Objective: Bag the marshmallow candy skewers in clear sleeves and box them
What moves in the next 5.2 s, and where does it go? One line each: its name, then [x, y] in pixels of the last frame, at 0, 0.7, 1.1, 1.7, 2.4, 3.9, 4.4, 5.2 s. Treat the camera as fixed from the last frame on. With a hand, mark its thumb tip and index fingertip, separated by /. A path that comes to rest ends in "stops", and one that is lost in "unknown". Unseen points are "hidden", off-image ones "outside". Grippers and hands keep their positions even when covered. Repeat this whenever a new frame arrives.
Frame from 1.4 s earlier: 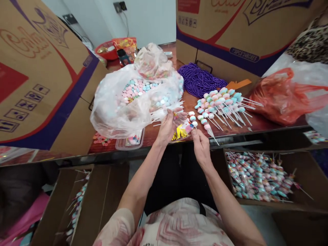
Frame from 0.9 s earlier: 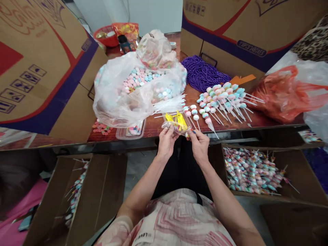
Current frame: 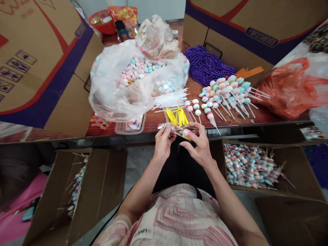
clear printed candy sleeve: [175, 130] [172, 132] [166, 118] [158, 116] [158, 120] [160, 123] stops
pastel marshmallow skewer with white end: [197, 107] [197, 107] [197, 107] [197, 110] [183, 129] [185, 130] [184, 131] [184, 133]
left hand: [172, 124]/[172, 128] [168, 124]/[168, 128] [158, 110]/[159, 117] [148, 110]/[151, 115] [151, 114]/[153, 120] [155, 117]/[156, 121] stops
right hand: [181, 141]/[180, 133] [176, 137]/[174, 134] [197, 120]/[197, 124] [203, 121]/[201, 124] [197, 141]/[192, 139] [197, 141]/[197, 143] [195, 141]/[194, 145] [197, 142]/[197, 146]

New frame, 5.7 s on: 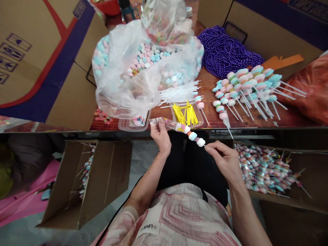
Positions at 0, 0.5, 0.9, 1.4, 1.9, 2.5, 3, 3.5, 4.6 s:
clear printed candy sleeve: [167, 124] [169, 123] [168, 123] [168, 123] [169, 124] [171, 125] [173, 119] [170, 120] [170, 118]
pastel marshmallow skewer with white end: [192, 135] [194, 132] [193, 134] [197, 132] [194, 134] [192, 136] [189, 133] [185, 136] [181, 134]
left hand: [161, 119]/[162, 120] [162, 118]/[163, 121] [161, 116]/[162, 121] [163, 115]/[163, 120] [162, 115]/[164, 120] [165, 119]/[168, 121] [174, 120]/[171, 122] [176, 120]/[177, 121] [179, 127]/[182, 129]
right hand: [207, 147]/[205, 151] [208, 145]/[206, 149] [208, 146]/[207, 148] [211, 145]/[209, 146] [209, 147]/[207, 148] [206, 146]/[204, 148] [202, 147]/[197, 147] [196, 148]/[194, 152] [191, 147]/[189, 151]

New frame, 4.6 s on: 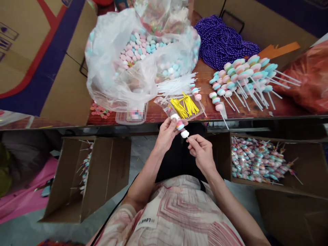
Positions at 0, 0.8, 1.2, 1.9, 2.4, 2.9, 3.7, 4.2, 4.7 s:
clear printed candy sleeve: [168, 109] [172, 111] [168, 115] [170, 112] [173, 112] [173, 117] [161, 117] [157, 111] [161, 110]
pastel marshmallow skewer with white end: [179, 125] [179, 122] [176, 127] [172, 118] [174, 116] [173, 117] [161, 117] [158, 112] [161, 111]
left hand: [177, 117]/[180, 120] [186, 123]/[187, 125] [171, 113]/[175, 117] [173, 115]/[179, 120] [173, 120]/[171, 125] [172, 127]/[173, 131] [166, 128]/[173, 124] [158, 121]/[165, 122] [160, 120]/[160, 125]
right hand: [189, 137]/[187, 142] [187, 136]/[185, 143] [186, 139]/[184, 144] [181, 143]/[181, 150] [182, 140]/[180, 145] [181, 137]/[179, 143] [168, 131]/[168, 141] [182, 106]/[182, 107] [180, 105]/[181, 105]

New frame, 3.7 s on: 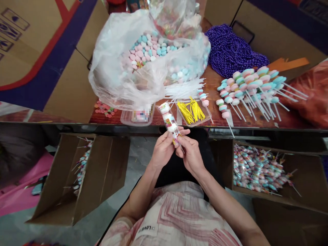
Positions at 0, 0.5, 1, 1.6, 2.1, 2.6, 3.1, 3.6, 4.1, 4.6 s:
clear printed candy sleeve: [170, 122] [166, 115] [169, 114] [170, 115] [168, 114] [172, 110] [182, 115] [197, 128] [201, 129] [205, 128]
pastel marshmallow skewer with white end: [170, 122] [166, 116] [169, 114] [170, 116] [168, 115] [172, 110] [183, 116] [197, 128] [201, 129] [205, 128]
gold twist tie: hidden hidden hidden hidden hidden [182, 121] [180, 128] [190, 144] [192, 141] [200, 146]
left hand: [175, 133]/[181, 129] [167, 125]/[173, 127] [168, 125]/[167, 129] [168, 125]/[169, 128] [167, 125]/[164, 127] [172, 122]/[168, 123] [180, 125]/[175, 131] [193, 139]/[188, 141] unknown
right hand: [176, 136]/[175, 146] [189, 111]/[188, 112] [187, 110]/[187, 110] [191, 109]/[188, 108] [192, 106]/[189, 107] [184, 118]/[184, 121] [182, 130]/[183, 134] [189, 141]/[190, 141] [192, 139]/[193, 141] [202, 146]/[197, 144]

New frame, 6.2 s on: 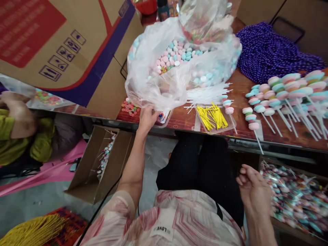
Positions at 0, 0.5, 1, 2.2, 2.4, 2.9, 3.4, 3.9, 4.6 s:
clear printed candy sleeve: hidden [153, 112] [197, 133] [203, 147] [203, 145] [204, 148] [205, 146] [206, 148] [198, 125]
left hand: [160, 113]/[159, 112] [161, 110]/[160, 113] [202, 140]/[204, 142] [207, 145]/[204, 150] [205, 144]/[202, 146] [203, 143]/[199, 143] [203, 141]/[200, 142] [208, 146]/[205, 146] [194, 118]/[190, 122]
right hand: [247, 169]/[245, 166] [209, 157]/[206, 156] [210, 146]/[210, 149] [215, 151]/[215, 162] [213, 152]/[215, 161] [225, 150]/[221, 162] [209, 163]/[210, 154] [210, 158]/[204, 152] [257, 136]/[255, 138]

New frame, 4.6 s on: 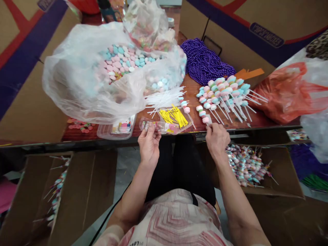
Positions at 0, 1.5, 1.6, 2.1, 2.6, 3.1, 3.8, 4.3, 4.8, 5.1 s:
clear printed candy sleeve: [159, 127] [161, 136] [161, 136] [158, 134] [154, 134] [155, 131] [158, 134] [152, 137] stops
pastel marshmallow skewer with pink end: [202, 113] [173, 143] [173, 143] [172, 145] [166, 144] [167, 144] [164, 141] [161, 144] stops
left hand: [154, 121]/[152, 126] [156, 130]/[156, 129] [156, 130]/[156, 130] [162, 134]/[164, 136] [162, 136]/[161, 135] [161, 133]/[164, 135] [167, 139]/[171, 140] [159, 137]/[162, 137] [155, 134]/[159, 137] [156, 135]/[161, 139]
right hand: [208, 126]/[208, 127] [190, 155]/[188, 158] [190, 155]/[187, 158] [187, 156]/[184, 158] [180, 158]/[178, 162] [179, 155]/[177, 160] [174, 153]/[170, 154] [170, 153]/[170, 158] [171, 155]/[170, 159] [173, 156]/[170, 159]

